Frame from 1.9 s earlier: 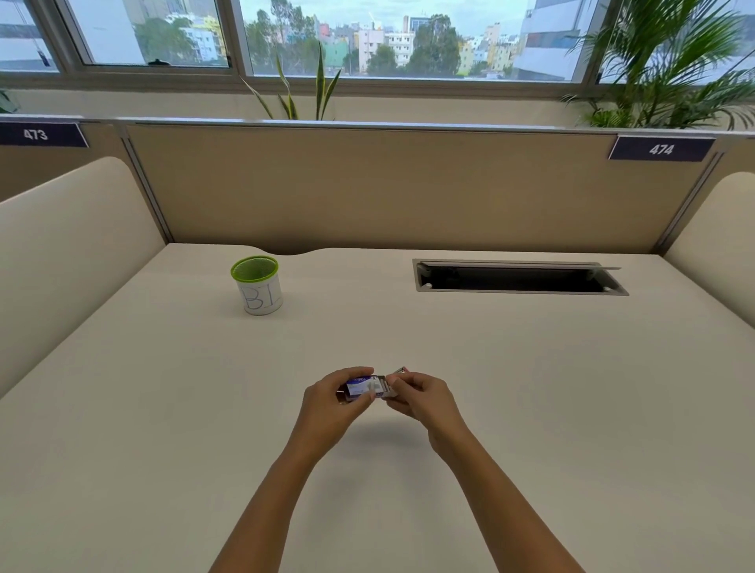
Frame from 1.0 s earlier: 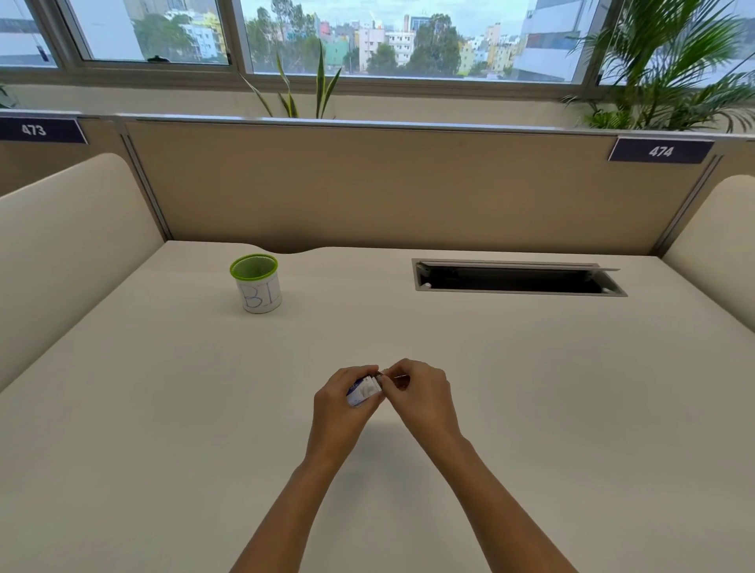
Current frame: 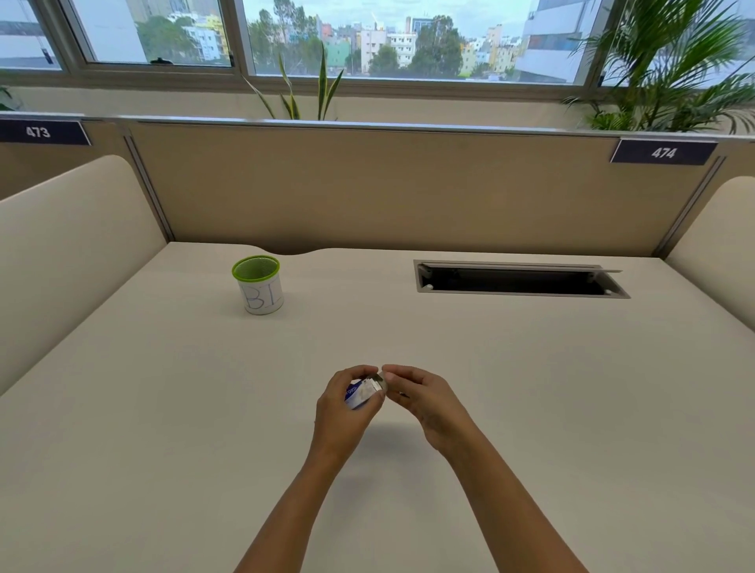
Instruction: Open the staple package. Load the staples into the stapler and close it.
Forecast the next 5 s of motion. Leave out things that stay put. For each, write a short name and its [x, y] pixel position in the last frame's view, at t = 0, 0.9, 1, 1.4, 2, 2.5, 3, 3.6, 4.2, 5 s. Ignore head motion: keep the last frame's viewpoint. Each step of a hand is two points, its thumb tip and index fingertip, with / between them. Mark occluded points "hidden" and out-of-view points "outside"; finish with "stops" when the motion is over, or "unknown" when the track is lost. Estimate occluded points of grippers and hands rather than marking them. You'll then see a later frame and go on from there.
small blue and white staple box: [363, 391] [368, 392] [368, 392] [366, 393] [273, 394] [265, 401] stops
small pink metal stapler: [319, 422] [319, 422] [319, 422] [319, 422] [319, 422] [319, 422] [371, 389] [373, 376] [373, 378] [364, 369]
left hand: [382, 389]/[373, 367] [388, 387]/[373, 367] [388, 387]/[374, 369] [386, 389]/[371, 376] [286, 400]/[276, 384] [334, 382]/[326, 364] [371, 390]/[372, 381] [378, 376]/[379, 362] [388, 371]/[387, 362] [384, 368]/[383, 359]
right hand: [385, 375]/[380, 368] [381, 378]/[379, 369] [382, 379]/[380, 369] [382, 386]/[376, 374] [408, 399]/[399, 387] [419, 388]/[409, 379] [416, 376]/[408, 370] [415, 359]/[408, 351] [402, 361]/[397, 359] [426, 348]/[411, 337]

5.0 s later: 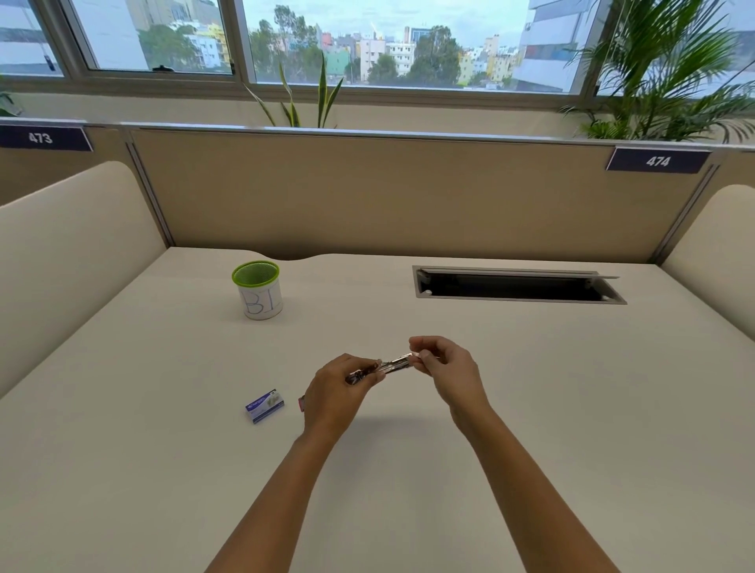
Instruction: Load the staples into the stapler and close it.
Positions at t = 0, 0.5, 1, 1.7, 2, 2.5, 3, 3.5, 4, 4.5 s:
small pink metal stapler: [363, 373] [358, 376] [360, 378] [360, 376] [359, 375] [366, 381] [376, 378] [389, 370] [380, 398] [377, 388]
left hand: [384, 373]/[382, 364] [381, 378]/[380, 371] [387, 380]/[384, 371] [387, 377]/[384, 368] [387, 375]/[385, 368] [377, 370]/[373, 365] [380, 368]/[384, 360] [387, 376]/[383, 386] [375, 362]/[384, 382] [381, 369]/[389, 382]
right hand: [425, 353]/[410, 342] [400, 361]/[396, 355] [387, 373]/[384, 366] [391, 368]/[385, 364] [391, 370]/[390, 366] [407, 368]/[398, 366] [406, 360]/[393, 371] [404, 360]/[416, 338] [386, 387]/[374, 372] [370, 404]/[368, 361]

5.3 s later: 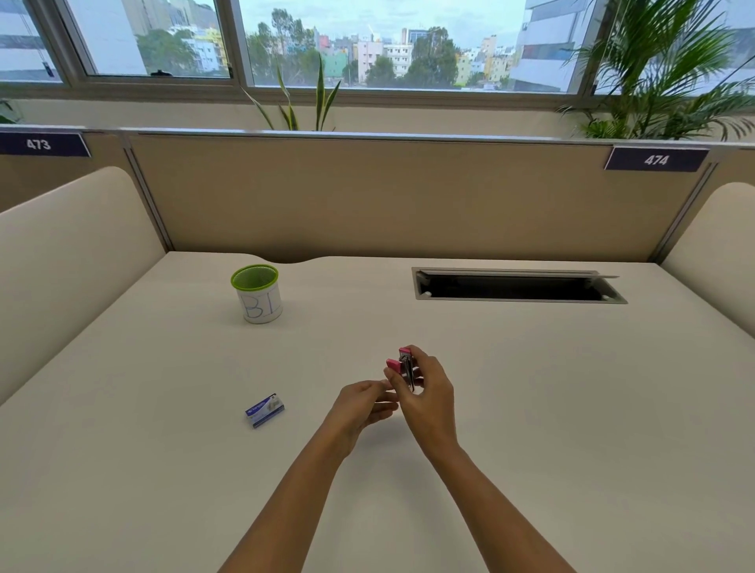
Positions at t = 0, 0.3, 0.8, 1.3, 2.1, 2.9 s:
small pink metal stapler: [405, 369] [412, 372] [409, 377] [415, 377] [422, 372] [425, 375]
left hand: [387, 380]/[394, 385] [380, 383]/[388, 387] [395, 360]/[401, 369] [396, 358]/[403, 366] [364, 384]/[363, 370] [360, 392]/[357, 373]
right hand: [387, 369]/[397, 349] [392, 369]/[403, 353] [397, 373]/[405, 358] [400, 374]/[413, 353] [417, 364]/[428, 370] [420, 381]/[437, 368]

